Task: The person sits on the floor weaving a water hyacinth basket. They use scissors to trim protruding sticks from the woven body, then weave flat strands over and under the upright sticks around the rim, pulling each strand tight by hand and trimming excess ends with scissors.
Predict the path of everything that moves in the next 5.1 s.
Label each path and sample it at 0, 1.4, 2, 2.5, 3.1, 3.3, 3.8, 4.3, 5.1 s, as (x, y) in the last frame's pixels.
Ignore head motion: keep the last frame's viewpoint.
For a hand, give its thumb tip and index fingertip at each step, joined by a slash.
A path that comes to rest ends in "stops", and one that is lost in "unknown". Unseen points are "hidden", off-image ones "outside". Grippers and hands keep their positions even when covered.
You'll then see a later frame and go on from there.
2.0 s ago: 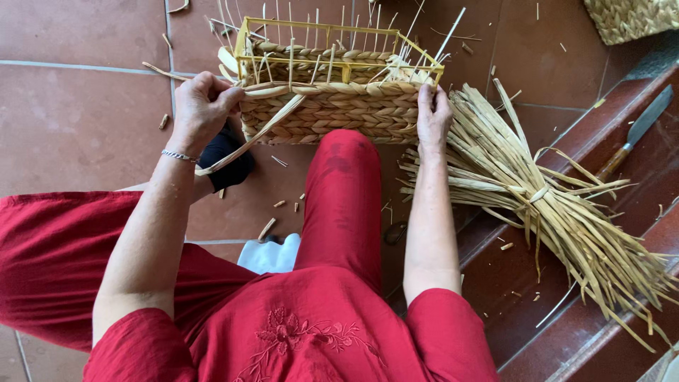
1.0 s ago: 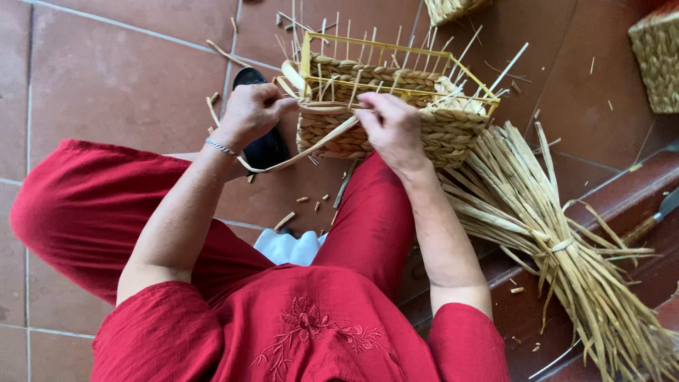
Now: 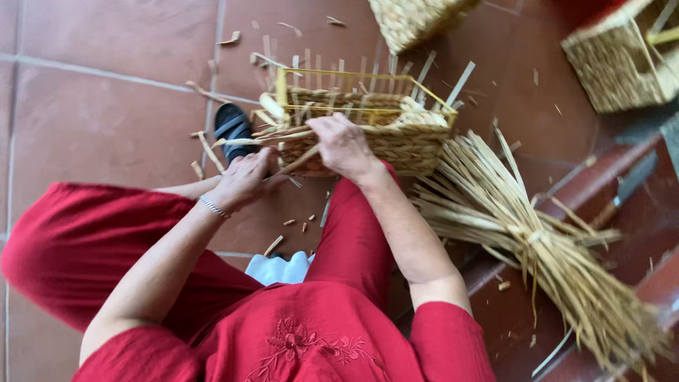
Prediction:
unfinished woven basket with yellow frame: (363, 127) (374, 127) (376, 127) (377, 124) (376, 124) (377, 122) (378, 123) (381, 123) (373, 121)
left hand: (282, 173)/(272, 154) (319, 156)/(320, 147) (277, 139)/(268, 136) (300, 166)/(290, 149) (310, 133)/(309, 126) (324, 111)/(315, 117) (306, 151)/(311, 131) (296, 140)/(286, 141) (267, 136)/(265, 125)
right hand: (325, 136)/(309, 121) (321, 123)/(319, 118) (323, 116)/(326, 119) (325, 123)/(314, 119) (325, 125)/(326, 117) (331, 126)/(333, 114) (314, 126)/(307, 122) (315, 117)/(318, 118) (310, 138)/(306, 125)

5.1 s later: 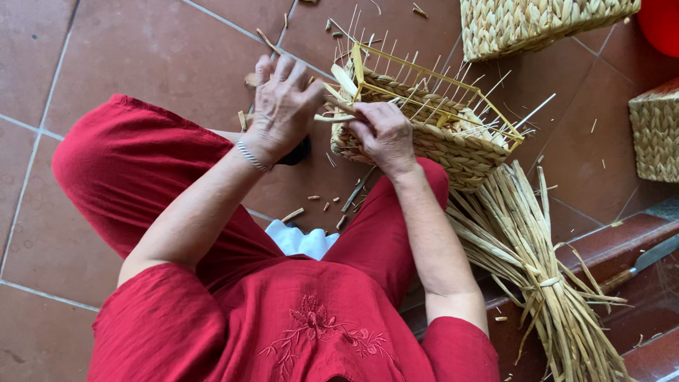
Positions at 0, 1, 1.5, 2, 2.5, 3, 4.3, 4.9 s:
left hand: (316, 106)/(318, 95) (360, 82)/(366, 83) (336, 82)/(331, 89) (287, 71)/(287, 68) (337, 98)/(339, 104) (355, 128)/(350, 105) (348, 115)/(353, 108) (312, 80)/(310, 61)
right hand: (358, 121)/(359, 106) (370, 106)/(371, 97) (514, 134)/(534, 131) (495, 146)/(503, 140) (410, 121)/(406, 113) (370, 104)/(371, 99) (370, 105)/(370, 101) (379, 88)/(392, 90)

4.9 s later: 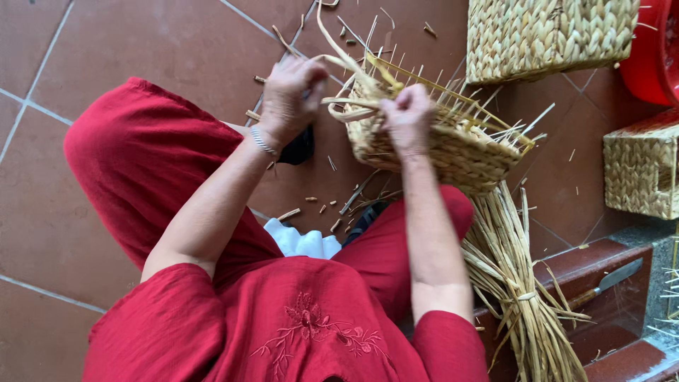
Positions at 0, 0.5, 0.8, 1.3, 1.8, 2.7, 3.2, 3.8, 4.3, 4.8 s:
unfinished woven basket with yellow frame: (435, 129) (392, 99) (365, 115) (358, 125) (348, 131) (346, 129) (349, 131) (342, 127) (335, 110) (333, 116)
black metal scissors: hidden hidden (401, 284) (401, 284) (401, 284) (401, 284) (401, 284) (401, 284) (401, 284) (389, 272)
left hand: (323, 83)/(324, 65) (314, 92)/(315, 78) (303, 110)/(299, 100) (283, 130)/(256, 117) (353, 166)/(361, 154) (394, 165)/(397, 160) (370, 159)/(384, 142) (357, 150)/(361, 144) (333, 116)/(340, 113) (345, 135)/(351, 136)
right hand: (386, 99)/(399, 102) (476, 123)/(496, 119) (437, 136)/(444, 117) (429, 140)/(435, 128) (417, 161)/(418, 140) (412, 152)/(414, 149) (401, 165)/(405, 157) (404, 145)/(413, 147) (434, 272)/(434, 272) (373, 263)/(390, 267)

